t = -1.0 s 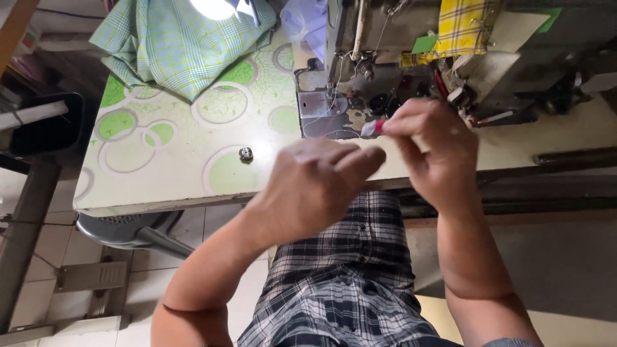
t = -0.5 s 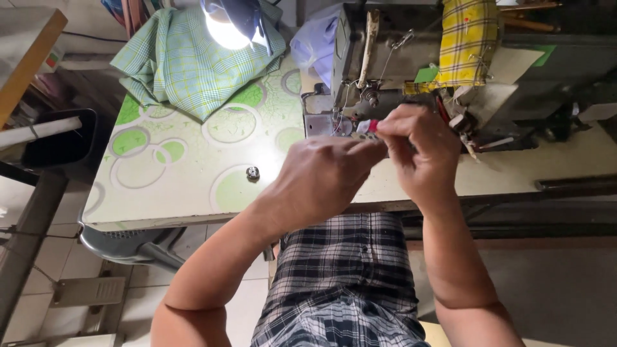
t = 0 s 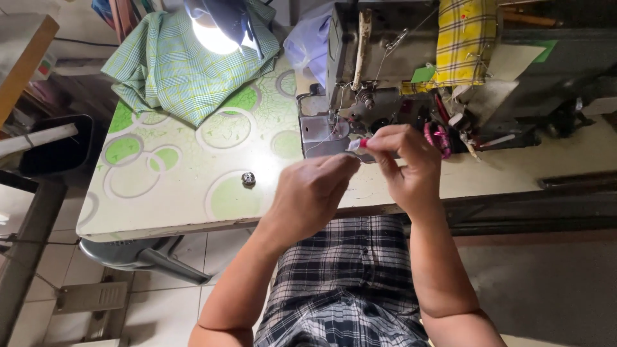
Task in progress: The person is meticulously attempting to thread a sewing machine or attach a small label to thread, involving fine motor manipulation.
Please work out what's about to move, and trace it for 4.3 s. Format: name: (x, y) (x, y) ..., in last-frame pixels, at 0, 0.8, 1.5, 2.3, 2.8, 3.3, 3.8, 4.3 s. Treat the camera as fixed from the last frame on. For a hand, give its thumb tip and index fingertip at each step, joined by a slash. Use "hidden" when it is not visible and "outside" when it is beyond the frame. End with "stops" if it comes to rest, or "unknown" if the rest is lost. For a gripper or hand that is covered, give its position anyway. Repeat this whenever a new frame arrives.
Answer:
small red thread spool with white core: (360, 144) (380, 153) (372, 178) (384, 180) (388, 183) (391, 195) (394, 199) (382, 218)
left hand: (349, 166)/(358, 169) (369, 191)/(373, 196) (359, 188)/(359, 194) (370, 210)/(379, 218) (375, 212)/(385, 222) (384, 222)/(384, 226) (379, 223)/(381, 227) (375, 230)/(377, 239)
right hand: (366, 147)/(367, 150) (386, 156)/(386, 158) (379, 182)/(376, 183) (388, 184)/(388, 183) (393, 189)/(392, 189) (398, 205)/(400, 200) (399, 212)/(402, 208) (392, 230)/(391, 222)

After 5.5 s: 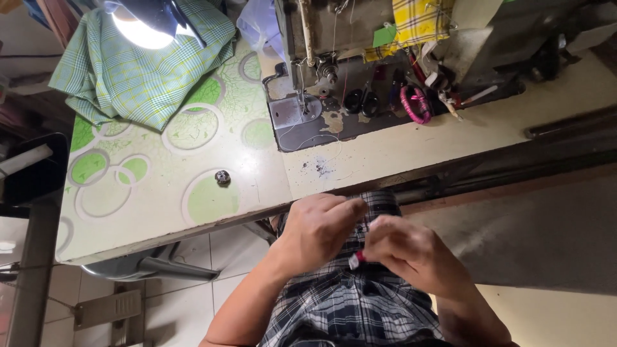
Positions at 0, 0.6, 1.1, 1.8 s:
small red thread spool with white core: (358, 258) (359, 241) (360, 238) (379, 239)
left hand: (358, 212)/(363, 214) (358, 213)/(360, 215) (356, 214)/(358, 221) (370, 235)/(373, 241)
right hand: (369, 253)/(369, 252) (372, 243)/(373, 240) (373, 242)/(371, 238) (386, 243)/(389, 240)

